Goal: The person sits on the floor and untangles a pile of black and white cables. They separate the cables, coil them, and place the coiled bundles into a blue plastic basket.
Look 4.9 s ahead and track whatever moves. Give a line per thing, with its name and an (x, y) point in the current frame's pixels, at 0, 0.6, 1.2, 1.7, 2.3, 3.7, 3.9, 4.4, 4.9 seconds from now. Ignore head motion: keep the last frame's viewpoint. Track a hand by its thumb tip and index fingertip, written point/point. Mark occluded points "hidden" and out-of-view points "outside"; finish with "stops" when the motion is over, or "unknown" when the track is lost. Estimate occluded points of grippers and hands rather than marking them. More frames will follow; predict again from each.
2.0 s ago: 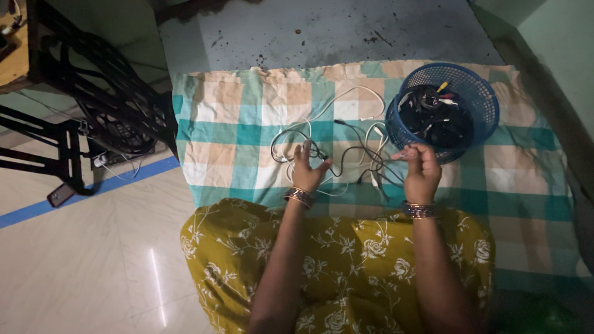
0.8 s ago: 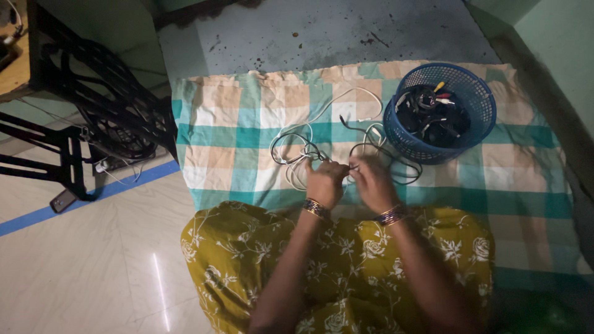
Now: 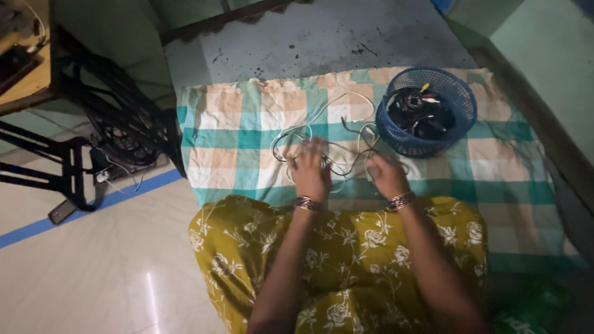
black cable: (345, 150) (331, 154) (337, 170) (330, 163) (322, 156) (334, 169) (334, 170) (338, 172) (336, 160)
left hand: (328, 165)/(321, 138) (297, 152)/(309, 149) (335, 175)/(342, 174) (328, 162)/(327, 140) (314, 159)/(316, 145) (341, 178)/(347, 177) (335, 178)/(343, 174) (345, 181)/(353, 169) (312, 162)/(316, 160)
right hand: (370, 164)/(369, 163) (364, 168)/(366, 168) (361, 180)/(358, 177) (370, 173)/(366, 170) (374, 173)/(371, 171) (360, 179)/(358, 175) (368, 179)/(363, 177) (363, 183)/(360, 179) (387, 167)/(382, 165)

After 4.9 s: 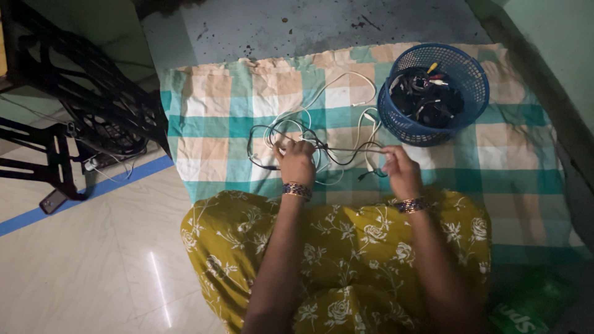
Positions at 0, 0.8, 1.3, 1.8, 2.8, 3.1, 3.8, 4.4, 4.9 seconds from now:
black cable: (334, 149) (333, 141) (352, 162) (344, 141) (350, 150) (347, 166) (340, 147) (353, 159) (353, 161)
left hand: (308, 153)/(312, 151) (307, 149)/(313, 146) (349, 176)/(357, 172) (298, 146)/(304, 143) (308, 159)/(315, 153) (331, 168)/(336, 164) (273, 148)/(280, 144) (320, 158)/(329, 153) (346, 162)/(336, 130)
right hand: (389, 155)/(384, 153) (391, 154)/(389, 150) (362, 168)/(357, 149) (398, 150)/(395, 140) (377, 155)/(394, 134) (353, 170)/(348, 165) (387, 152)/(382, 150) (369, 163)/(365, 160) (364, 164)/(363, 161)

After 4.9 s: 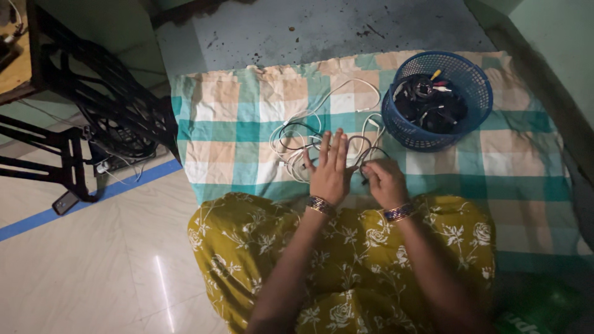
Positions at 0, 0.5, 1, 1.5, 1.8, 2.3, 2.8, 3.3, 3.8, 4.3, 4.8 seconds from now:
black cable: (357, 165) (355, 168) (359, 165) (338, 169) (328, 162) (325, 173) (342, 174) (342, 171) (342, 173) (349, 171) (352, 179)
left hand: (351, 167)/(341, 135) (343, 167)/(348, 161) (344, 168)/(353, 151) (331, 161)/(341, 143) (326, 159)/(331, 156) (338, 166)/(341, 163) (342, 182)/(355, 177) (337, 172)/(335, 170) (331, 165)/(336, 161) (336, 184)/(344, 166) (351, 194)/(357, 190)
right hand: (368, 169)/(367, 165) (364, 171)/(364, 168) (367, 166)/(366, 165) (365, 168)/(363, 165) (363, 171)/(361, 172) (382, 165)/(369, 163) (392, 160)/(380, 146) (362, 174)/(355, 162) (365, 182)/(360, 188) (425, 156)/(409, 146) (370, 165)/(359, 166)

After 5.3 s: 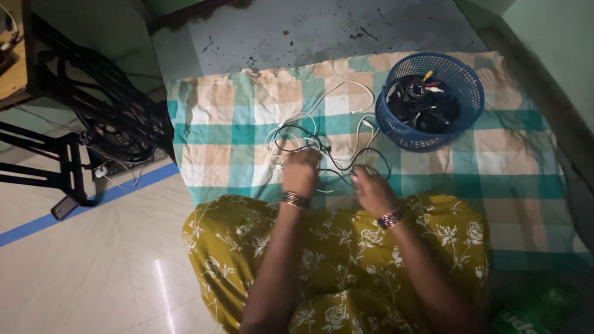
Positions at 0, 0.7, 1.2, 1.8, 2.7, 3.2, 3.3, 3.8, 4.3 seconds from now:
black cable: (332, 173) (347, 168) (361, 176) (334, 174) (347, 158) (347, 174) (347, 174) (342, 170) (354, 183)
left hand: (315, 162)/(320, 154) (331, 178)/(332, 163) (341, 188)/(358, 182) (332, 161)/(325, 157) (341, 165)/(334, 160) (344, 168)/(342, 182) (341, 167)/(342, 176) (331, 161)/(333, 163) (351, 176)/(349, 176)
right hand: (358, 180)/(356, 174) (414, 152)/(403, 151) (401, 152)/(388, 149) (354, 182)/(352, 195) (383, 159)/(377, 170) (346, 189)/(344, 181) (342, 190)/(342, 182) (348, 181)/(352, 168) (365, 169)/(357, 155)

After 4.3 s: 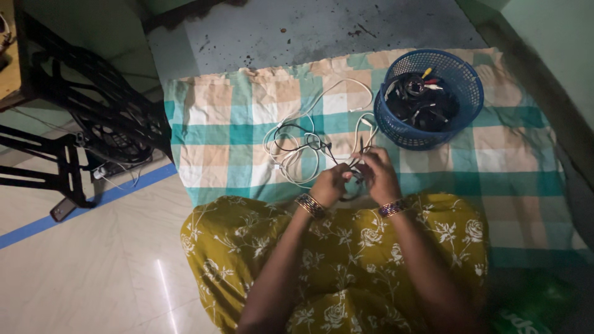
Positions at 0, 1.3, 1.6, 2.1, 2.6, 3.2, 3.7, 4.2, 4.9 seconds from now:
black cable: (353, 181) (342, 169) (339, 166) (340, 170) (346, 172) (342, 169) (338, 168) (364, 167) (345, 174)
left hand: (350, 173)/(348, 173) (333, 161)/(331, 160) (329, 155)/(329, 157) (324, 156)/(329, 165) (332, 158)/(338, 167) (326, 155)/(331, 161) (316, 156)/(323, 160) (349, 176)/(358, 173) (341, 162)/(339, 163)
right hand: (364, 166)/(356, 153) (352, 178)/(349, 163) (374, 166)/(368, 159) (358, 173)/(356, 169) (360, 172)/(354, 168) (346, 176)/(345, 166) (356, 174)/(353, 170) (377, 155)/(379, 149) (350, 162)/(356, 145)

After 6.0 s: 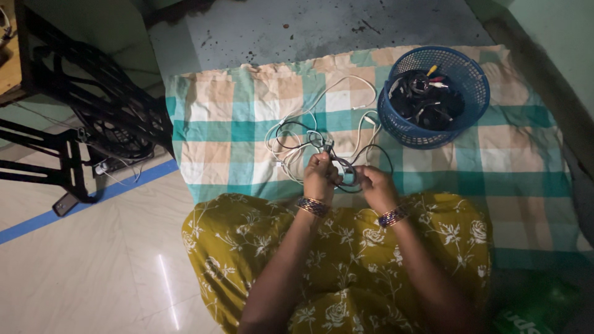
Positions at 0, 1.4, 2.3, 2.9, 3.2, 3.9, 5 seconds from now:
left hand: (324, 153)/(326, 159) (325, 156)/(326, 164) (332, 160)/(332, 165) (342, 164)/(341, 170) (345, 169)/(345, 174) (346, 169)/(344, 174) (355, 177)/(355, 179)
right hand: (361, 175)/(356, 169) (378, 158)/(377, 149) (349, 191)/(343, 178) (387, 151)/(379, 153) (360, 174)/(355, 169) (357, 188)/(354, 177) (363, 165)/(369, 161)

